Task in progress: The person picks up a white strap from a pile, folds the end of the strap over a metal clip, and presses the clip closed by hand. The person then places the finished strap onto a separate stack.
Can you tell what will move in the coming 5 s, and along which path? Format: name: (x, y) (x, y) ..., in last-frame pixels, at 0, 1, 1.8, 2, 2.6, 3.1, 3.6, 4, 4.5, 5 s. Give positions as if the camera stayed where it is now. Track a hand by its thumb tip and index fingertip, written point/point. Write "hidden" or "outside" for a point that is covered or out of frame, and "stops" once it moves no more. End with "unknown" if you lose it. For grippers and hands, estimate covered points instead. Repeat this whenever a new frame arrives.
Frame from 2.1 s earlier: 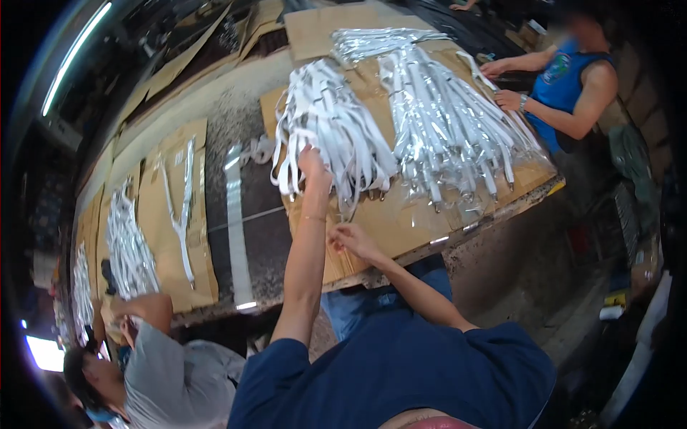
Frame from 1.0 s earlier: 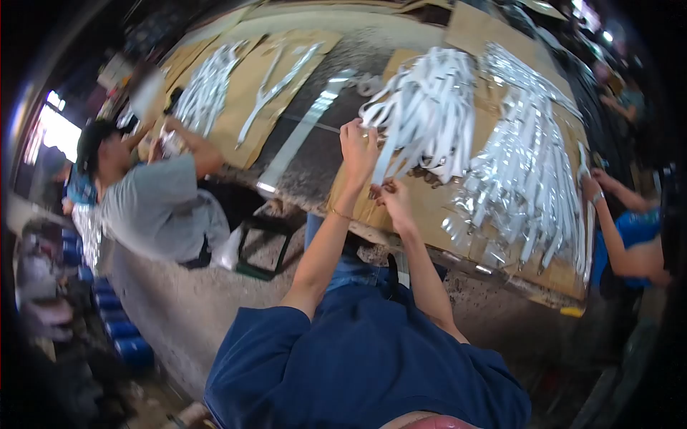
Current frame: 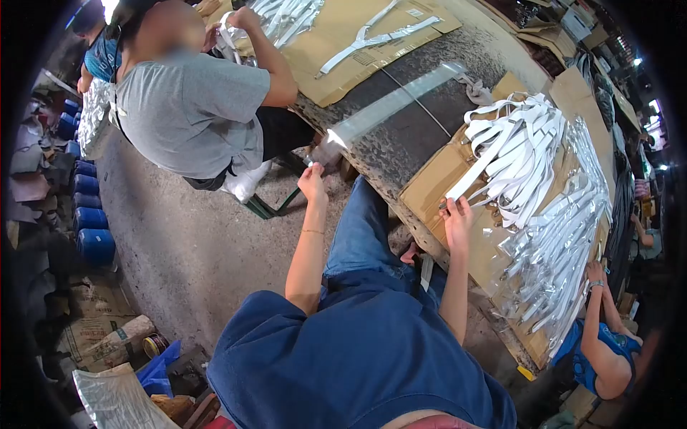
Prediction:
white Y-shaped suspender strap with metal clips: (485, 159) (500, 159) (501, 157) (502, 157) (497, 156) (493, 152) (495, 148) (495, 147) (495, 149) (493, 152)
long clear plastic sleeve: (378, 112) (395, 235) (396, 232) (395, 234) (406, 235) (401, 240) stops
left hand: (316, 163)/(320, 164) (427, 223)/(429, 220) (435, 212)/(430, 211) (433, 218)/(429, 216) (440, 218)/(435, 213) (435, 211)/(432, 207) (438, 207)/(435, 204) (438, 208)/(435, 205) (439, 208)/(440, 205) (447, 209)/(446, 210)
right hand: (451, 199)/(450, 197) (459, 205)/(457, 198) (457, 205)/(456, 196) (453, 205)/(453, 196) (450, 204)/(449, 196) (446, 200)/(448, 193) (451, 197)/(451, 193) (448, 198)/(451, 194) (451, 199)/(449, 195) (463, 183)/(460, 183)

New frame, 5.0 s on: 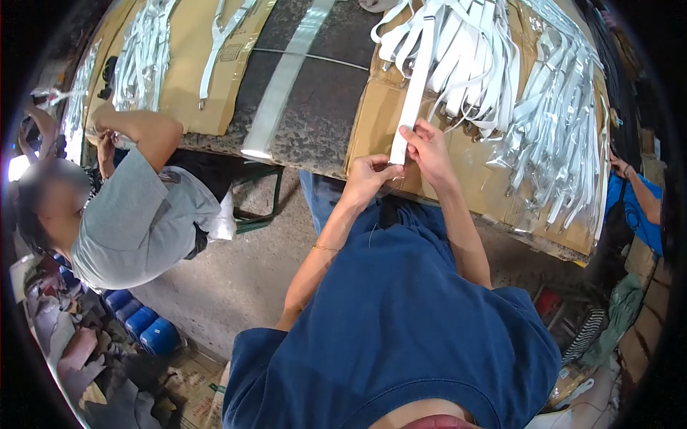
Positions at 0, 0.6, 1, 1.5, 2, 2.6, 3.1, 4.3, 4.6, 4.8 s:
white Y-shaped suspender strap with metal clips: (422, 69) (418, 86) (425, 74) (429, 95) (405, 136) (404, 130) (523, 45) (464, 65) (457, 67) (455, 69)
long clear plastic sleeve: (381, 208) (377, 205) (376, 204) (383, 203) (384, 205) (385, 209) (449, 189) hidden hidden hidden
left hand: (401, 166)/(401, 166) (402, 156)/(404, 154) (407, 155)/(408, 155) (411, 157)/(413, 156) (412, 157)/(414, 158) (416, 156)/(416, 153) (528, 46)/(521, 49) (275, 188)/(276, 187) (261, 164)/(267, 164) (267, 173)/(269, 173)
right hand: (403, 128)/(400, 128) (397, 143)/(398, 146) (407, 116)/(398, 117) (435, 80)/(418, 76) (426, 105)/(436, 121) (408, 139)/(420, 144) (497, 194)/(488, 193) (455, 138)/(446, 142) stops

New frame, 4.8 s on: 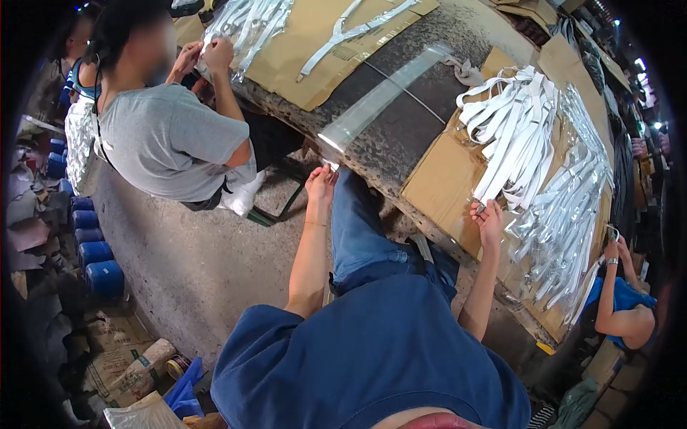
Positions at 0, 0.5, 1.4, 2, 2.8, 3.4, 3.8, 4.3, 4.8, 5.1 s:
white Y-shaped suspender strap with metal clips: (509, 148) (510, 148) (514, 146) (519, 155) (532, 156) (535, 160) (535, 159) (528, 160) stops
long clear plastic sleeve: (380, 101) (371, 108) (325, 152) (423, 225) (463, 227) stops
left hand: (322, 166)/(324, 167) (316, 169)/(312, 167) (239, 190)/(245, 191) (471, 232)/(471, 232) (487, 211)/(483, 211) (481, 208)/(479, 207) stops
right hand: (491, 200)/(482, 199) (492, 201)/(482, 200) (490, 202)/(483, 199) (488, 206)/(484, 203) (496, 214)/(495, 203) (497, 211)/(493, 206) (505, 207)/(499, 202) (483, 213)/(481, 215) (487, 213)/(483, 212) (480, 214)/(480, 217)

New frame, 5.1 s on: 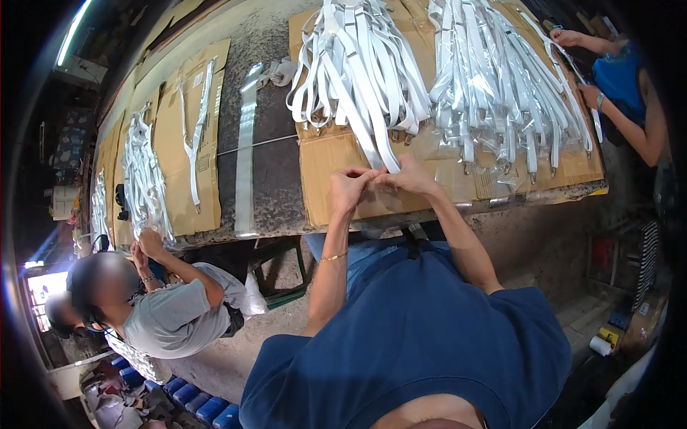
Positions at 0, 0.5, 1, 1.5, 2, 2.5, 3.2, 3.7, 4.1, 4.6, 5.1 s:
white Y-shaped suspender strap with metal clips: (366, 86) (366, 91) (372, 90) (372, 90) (365, 97) (362, 88) (356, 84) (361, 97) (364, 93) (369, 91) (372, 102)
long clear plastic sleeve: (377, 202) (376, 205) (376, 205) (379, 205) (380, 208) (386, 200) (392, 193) (393, 196) (391, 194) (387, 185) (384, 185)
left hand: (375, 172)/(371, 174) (381, 180)/(377, 178) (380, 178)/(379, 177) (378, 184)/(363, 164) (383, 184)/(370, 165) (386, 169)/(373, 157) (389, 154)/(373, 145) (380, 139)/(367, 131) (378, 132)/(364, 124) (375, 114)/(359, 109) (374, 99)/(357, 107)
right hand: (379, 178)/(383, 179) (388, 153)/(383, 157) (386, 155)/(383, 159) (385, 158)/(381, 146) (382, 172)/(376, 162) (382, 148)/(382, 149) (380, 129)/(378, 133) (375, 113)/(374, 114) (361, 91)/(363, 97) (370, 86)/(371, 88) (374, 88)/(379, 91)

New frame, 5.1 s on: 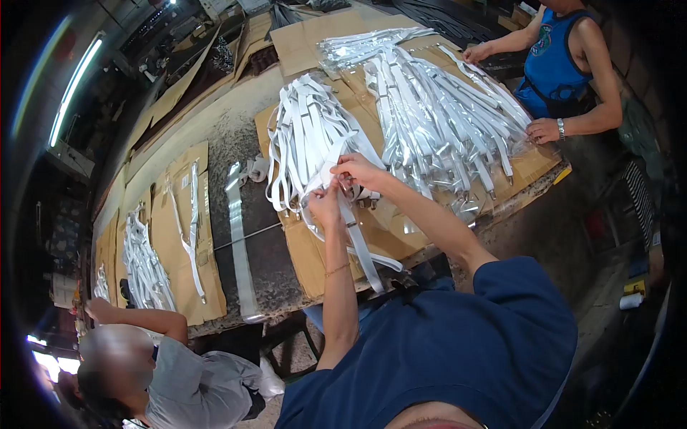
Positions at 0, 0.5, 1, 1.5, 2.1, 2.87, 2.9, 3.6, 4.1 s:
white Y-shaped suspender strap with metal clips: (334, 180) (339, 181) (338, 178) (360, 166) (375, 140) (428, 50) (429, 52) (446, 45) (444, 48)
long clear plastic sleeve: hidden hidden hidden hidden hidden (424, 77) (424, 77) (437, 57) (434, 60)
long clear plastic sleeve: (361, 247) (364, 248) (372, 244) (384, 241) (407, 222) (443, 82) (444, 82) (469, 66) (456, 66)
left hand: (335, 178)/(323, 188) (328, 169)/(337, 186) (325, 184)/(327, 178) (347, 157)/(348, 159) (366, 111)/(353, 120) (431, 122)/(436, 122) (431, 123)/(434, 121) (466, 135)/(470, 121) (431, 119)/(457, 129)
right hand: (332, 169)/(336, 170) (344, 184)/(344, 178) (352, 185)/(343, 175) (367, 163)/(354, 150) (374, 120)/(365, 97) outside outside outside outside

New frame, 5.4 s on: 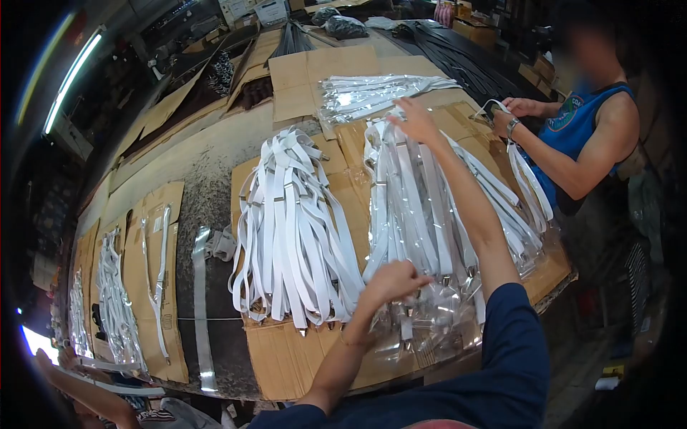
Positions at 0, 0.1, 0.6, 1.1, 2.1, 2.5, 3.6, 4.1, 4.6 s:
white Y-shaped suspender strap with metal clips: hidden hidden hidden hidden (290, 245) (290, 245) (290, 245) (299, 231) (293, 236)
left hand: (429, 273)/(414, 280) (413, 234)/(398, 238) (408, 177)/(388, 153) (422, 202)/(412, 174) (375, 268)/(366, 250) (377, 271)/(371, 256) (295, 378)/(295, 374) (262, 378)/(260, 379) (262, 377)/(259, 376)
right hand: (390, 118)/(395, 100) (392, 131)/(398, 114) (401, 144)/(404, 125) (398, 130)/(399, 113) (430, 194)/(442, 171) (431, 232)/(440, 212) (348, 353)/(348, 343) (271, 174)/(282, 168) (267, 175)/(272, 160)

